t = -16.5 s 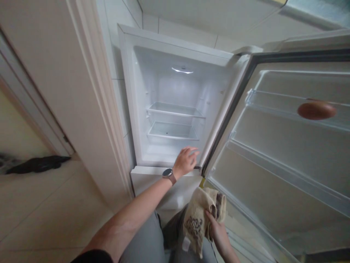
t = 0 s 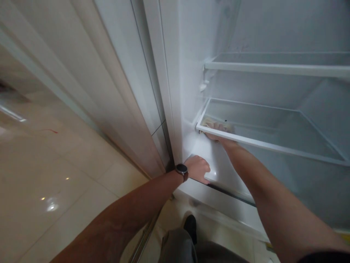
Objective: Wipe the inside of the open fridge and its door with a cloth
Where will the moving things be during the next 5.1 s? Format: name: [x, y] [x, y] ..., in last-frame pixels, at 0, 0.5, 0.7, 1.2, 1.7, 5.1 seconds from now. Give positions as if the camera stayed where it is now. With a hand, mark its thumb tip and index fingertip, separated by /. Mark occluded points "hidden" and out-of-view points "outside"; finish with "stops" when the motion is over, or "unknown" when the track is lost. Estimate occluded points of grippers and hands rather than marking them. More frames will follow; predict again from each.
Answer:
beige patterned cloth: [217, 129] [215, 129] [218, 134] [226, 150] [262, 158] [228, 155]

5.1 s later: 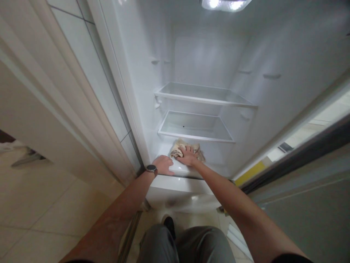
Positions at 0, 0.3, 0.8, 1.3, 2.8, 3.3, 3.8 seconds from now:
left hand: [174, 173]/[169, 168] [174, 173]/[169, 169] [174, 173]/[168, 169] [193, 153]/[192, 149] unknown
right hand: [175, 157]/[179, 148] [187, 173]/[188, 160] [190, 176]/[185, 167] stops

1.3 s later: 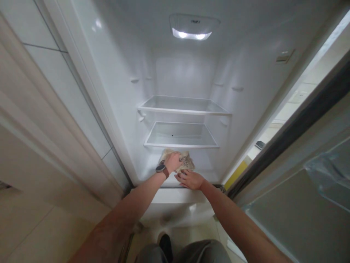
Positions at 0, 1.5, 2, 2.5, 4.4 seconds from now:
beige patterned cloth: [178, 160] hidden hidden hidden [177, 151]

